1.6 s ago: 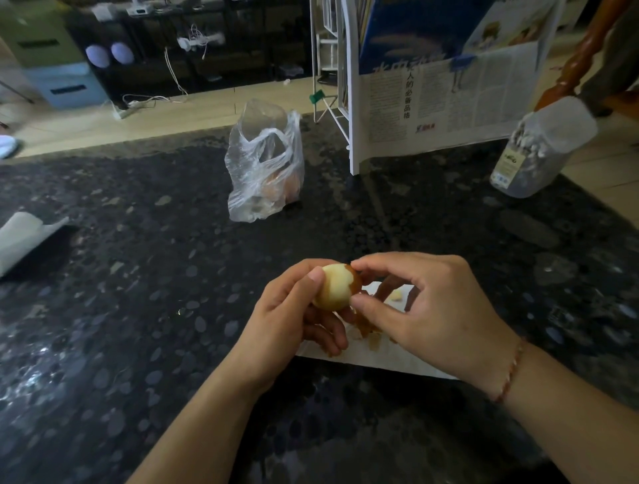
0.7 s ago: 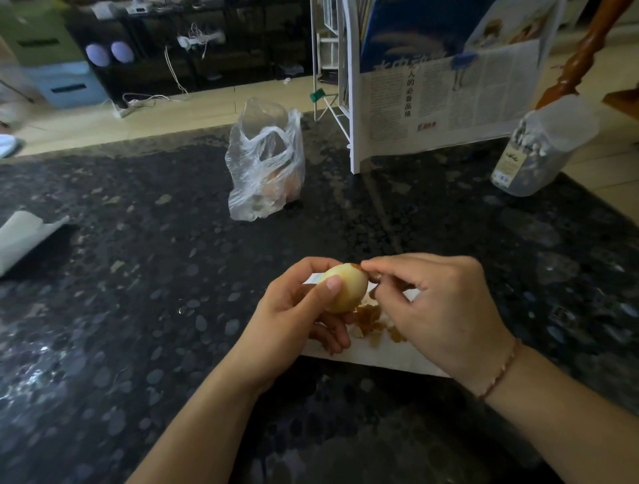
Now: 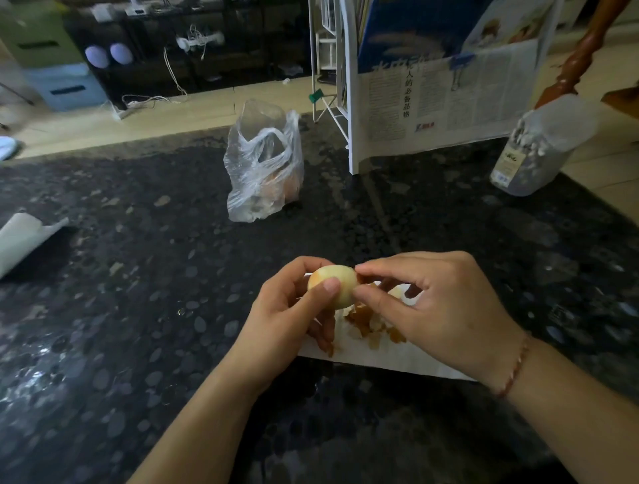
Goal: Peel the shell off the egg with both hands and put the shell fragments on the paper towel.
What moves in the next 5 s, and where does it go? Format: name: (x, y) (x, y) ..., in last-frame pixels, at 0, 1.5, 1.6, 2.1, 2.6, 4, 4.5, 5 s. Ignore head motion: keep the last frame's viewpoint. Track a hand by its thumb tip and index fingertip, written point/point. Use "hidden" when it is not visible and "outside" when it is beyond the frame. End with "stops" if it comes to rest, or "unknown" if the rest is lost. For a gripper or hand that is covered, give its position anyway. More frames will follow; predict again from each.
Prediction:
left hand: (338, 284)/(347, 281) (355, 309)/(350, 261) (350, 309)/(348, 261) (337, 294)/(337, 257) (318, 257)/(349, 272) (348, 286)/(359, 289) (350, 290)/(356, 299) (354, 293)/(359, 285)
right hand: (355, 286)/(346, 263) (370, 282)/(355, 267) (371, 275)/(358, 265) (379, 275)/(355, 261) (356, 282)/(341, 263) (365, 277)/(352, 263) (372, 289)/(353, 267) (375, 269)/(364, 264)

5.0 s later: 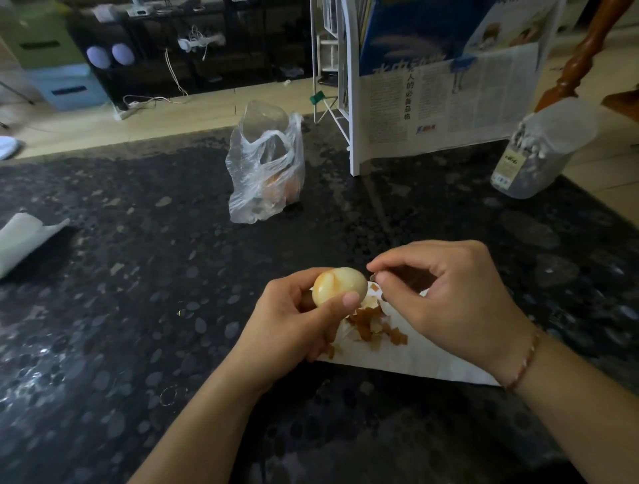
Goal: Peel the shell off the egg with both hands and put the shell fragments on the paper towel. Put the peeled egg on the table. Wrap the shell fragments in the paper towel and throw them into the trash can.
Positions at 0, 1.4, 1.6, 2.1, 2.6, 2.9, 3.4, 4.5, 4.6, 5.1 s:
boiled egg: (339, 287) (382, 242) (388, 239) stops
white paper towel: (394, 349) (394, 349) (394, 349) (411, 319) (415, 319) (373, 304) (368, 318) (376, 319) (379, 313) (375, 291)
left hand: (356, 295)/(360, 287) (337, 283)/(324, 218) (316, 280)/(302, 236) (317, 282)/(316, 271) (328, 283)/(317, 244) (334, 279)/(324, 249) (329, 322)/(364, 282) (341, 342)/(359, 340) (358, 325)/(369, 315) (353, 284)/(358, 279)
right hand: (377, 271)/(365, 265) (368, 263)/(374, 223) (380, 253)/(383, 219) (403, 251)/(407, 219) (433, 303)/(443, 293) (378, 246)/(376, 235) (374, 300)/(373, 278) (378, 299)/(366, 284) (370, 300)/(364, 287) (366, 319)/(355, 276)

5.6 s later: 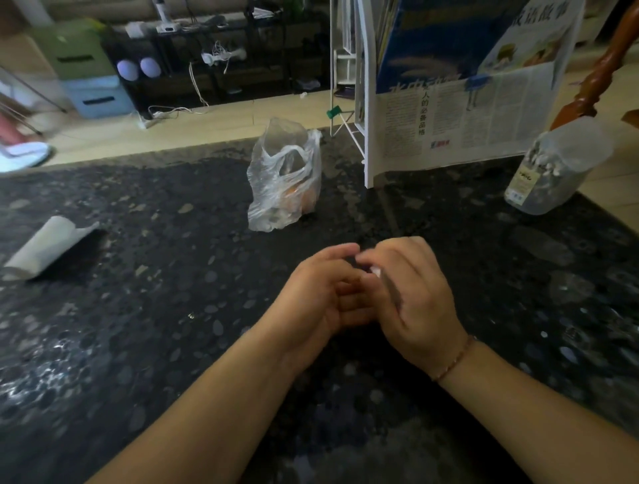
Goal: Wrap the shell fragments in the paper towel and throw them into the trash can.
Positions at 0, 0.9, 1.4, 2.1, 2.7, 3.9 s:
white paper towel: (375, 271) (360, 296) (310, 295) (279, 288) (139, 273) outside
left hand: (371, 279)/(378, 250) (341, 301)/(354, 283) (316, 304)/(314, 269) (274, 306)/(267, 274) (122, 289)/(123, 266) outside
right hand: (366, 262)/(359, 258) (358, 250)/(316, 252) (322, 311)/(317, 280) (279, 299)/(274, 280) (128, 277)/(121, 256) outside

